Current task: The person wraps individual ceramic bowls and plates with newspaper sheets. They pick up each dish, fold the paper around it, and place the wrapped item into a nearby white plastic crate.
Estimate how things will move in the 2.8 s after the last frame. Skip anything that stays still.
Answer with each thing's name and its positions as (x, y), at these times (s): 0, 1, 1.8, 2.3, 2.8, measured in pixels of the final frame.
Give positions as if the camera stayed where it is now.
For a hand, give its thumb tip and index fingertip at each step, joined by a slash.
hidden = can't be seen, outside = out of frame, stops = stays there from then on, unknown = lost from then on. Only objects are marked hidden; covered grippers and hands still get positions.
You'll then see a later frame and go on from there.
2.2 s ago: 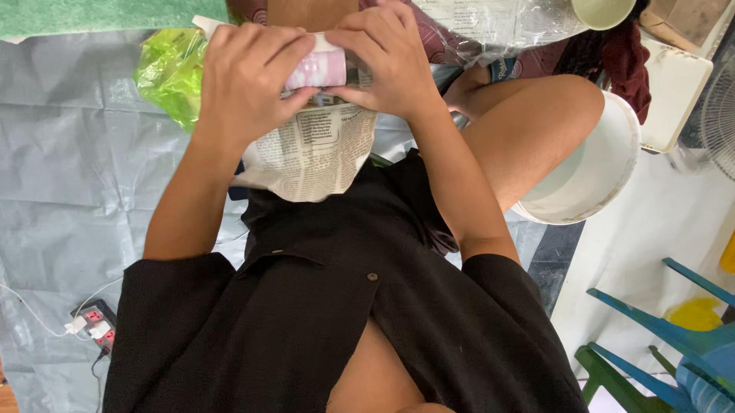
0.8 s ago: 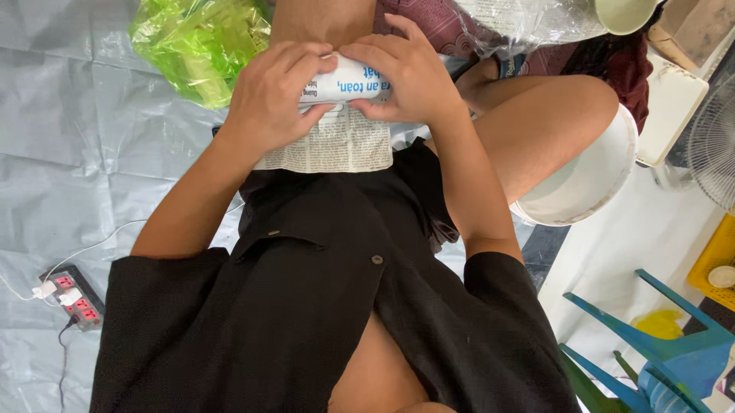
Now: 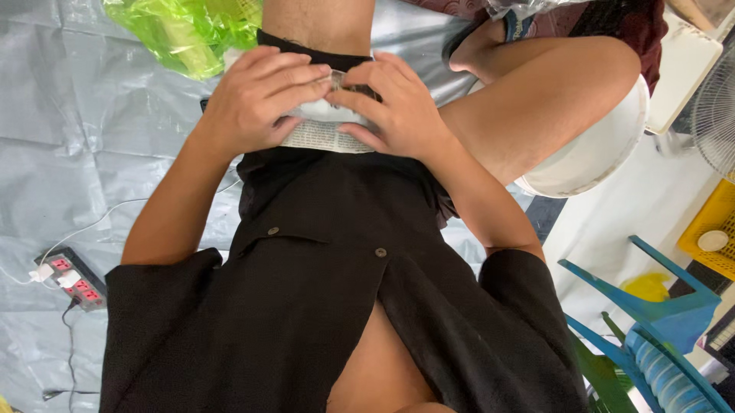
newspaper sheet with blue lettering: (322, 117) (310, 134) (312, 90) (328, 120) (362, 106)
left hand: (302, 110)/(324, 88) (299, 150)/(273, 103) (268, 53)/(288, 54) (307, 65)/(314, 73) (348, 52)/(371, 72)
right hand: (344, 131)/(337, 96) (339, 155)/(328, 137) (333, 138)/(319, 97) (345, 142)/(361, 121) (386, 138)/(372, 115)

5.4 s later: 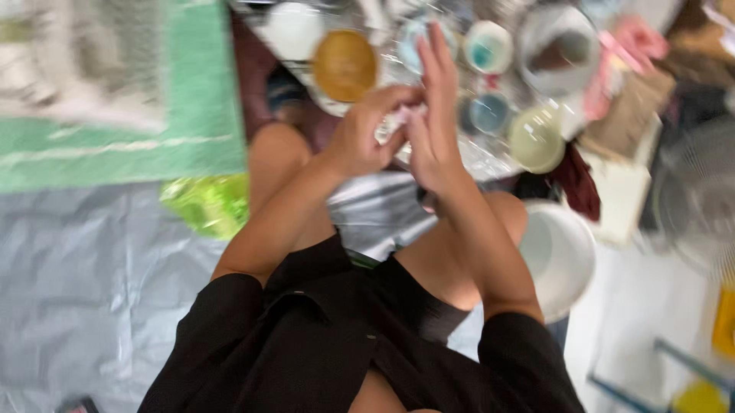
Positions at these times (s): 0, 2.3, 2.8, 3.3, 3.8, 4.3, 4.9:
newspaper sheet with blue headline and photo: hidden hidden hidden hidden (402, 150) (437, 125) (278, 166)
right hand: (411, 107)/(423, 47) (244, 270)/(236, 226) (254, 260)/(247, 220) (271, 241)/(263, 203) (458, 136)/(439, 112) (505, 164)/(482, 143) (385, 187)/(374, 183)

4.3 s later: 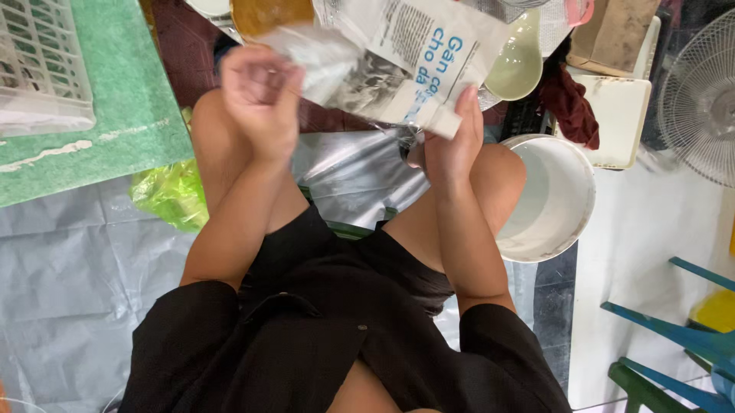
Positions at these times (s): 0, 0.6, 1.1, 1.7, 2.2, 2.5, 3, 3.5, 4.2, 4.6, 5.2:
small white ceramic saucer: (210, 5) hidden hidden hidden hidden hidden hidden (201, 35) (309, 167) (292, 175) (287, 165)
newspaper sheet with blue headline and photo: (390, 63) (230, 139) (209, 176) (119, 194) (130, 204) (123, 198) (131, 194) (200, 185) (269, 171) (254, 188) (290, 188)
left hand: (303, 74)/(269, 60) (157, 141)/(157, 139) (147, 171)/(147, 169) (136, 205)/(124, 203) (154, 218)/(138, 236) (152, 209)/(135, 226) (154, 209)/(139, 213) (202, 194)/(191, 183) (253, 172)/(250, 158) (223, 200)/(221, 193) (286, 236)/(285, 192)
right hand: (470, 94)/(443, 77) (349, 142)/(338, 141) (304, 144)/(296, 125) (217, 8)/(200, 13) (215, 4)/(211, 8) (202, 10)/(211, 21) (182, 14)/(192, 10) (218, 51)/(223, 46) (326, 185)/(344, 188) (315, 181)/(322, 180) (310, 183)/(306, 174)

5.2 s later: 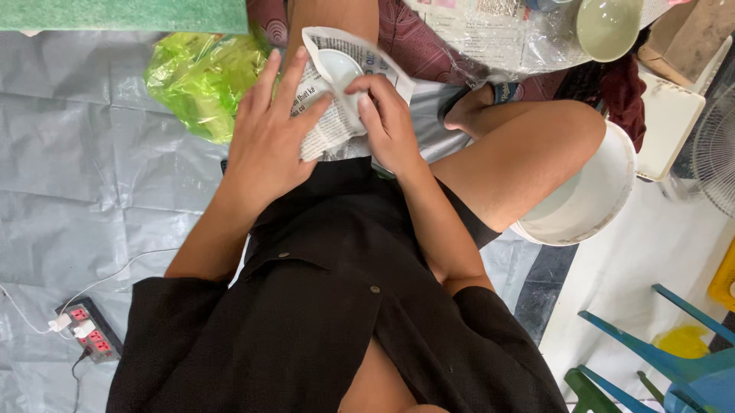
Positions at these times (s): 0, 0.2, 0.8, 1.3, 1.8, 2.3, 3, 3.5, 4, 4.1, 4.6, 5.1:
newspaper sheet with blue headline and photo: (333, 98) (335, 95) (335, 92) (338, 83) (358, 91) (337, 91) (324, 77) (324, 86) (341, 94) (337, 96) (328, 76) (323, 58)
left hand: (314, 152)/(327, 101) (339, 147)/(330, 81) (306, 130)/(281, 94) (335, 132)/(345, 97) (340, 138)/(345, 119) (327, 102)/(315, 104) (317, 121)/(317, 105) (339, 90)/(335, 49) (332, 89)/(350, 70) (333, 94)/(346, 67) (337, 89)/(340, 54) (326, 66)/(303, 16)
right hand: (357, 98)/(355, 88) (346, 107)/(359, 85) (345, 90)/(363, 73) (348, 93)/(358, 73) (400, 73)/(418, 40) (384, 134)/(372, 89) (325, 107)/(344, 87) (325, 102)/(344, 76) (349, 82)/(358, 54) (352, 80)/(353, 56) (344, 77)/(343, 44) (335, 75)/(337, 36)

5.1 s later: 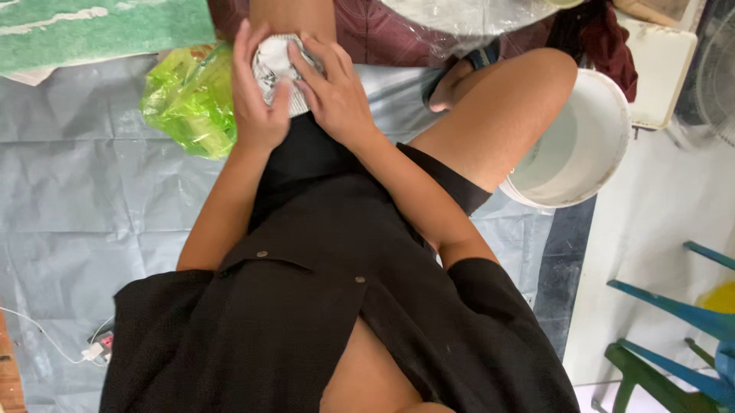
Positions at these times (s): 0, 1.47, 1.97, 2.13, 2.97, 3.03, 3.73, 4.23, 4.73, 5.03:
left hand: (284, 77)/(254, 34) (515, 40)/outside (513, 30)/outside (511, 29)/outside outside outside outside outside outside (467, 19)/outside

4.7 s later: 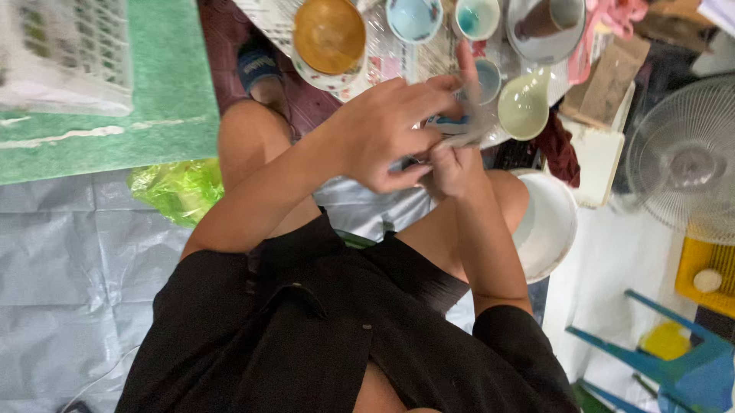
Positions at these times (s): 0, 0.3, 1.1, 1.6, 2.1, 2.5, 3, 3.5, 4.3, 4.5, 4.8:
newspaper sheet with light blue banner: (457, 124) (458, 116) (433, 103) (420, 112) (408, 83) (434, 123) (440, 111) (444, 95) (405, 97) (404, 91) (379, 97)
left hand: (418, 164)/(425, 146) (436, 164)/(444, 126) (413, 154)/(412, 128) (404, 104)/(404, 107) (388, 84)/(389, 80) (408, 125)/(399, 126) (409, 113)/(404, 116) (402, 99)/(391, 75) (357, 38)/(353, 33) (333, 37)/(331, 25) (307, 52)/(292, 26)
right hand: (436, 151)/(468, 58) (450, 136)/(427, 103) (426, 135)/(412, 92) (429, 126)/(414, 113) (446, 130)/(455, 120) (453, 101)/(484, 90) (456, 101)/(466, 97) (481, 99)/(493, 98) (456, 118)/(481, 111) (480, 95)/(490, 100) (456, 106)/(455, 98)

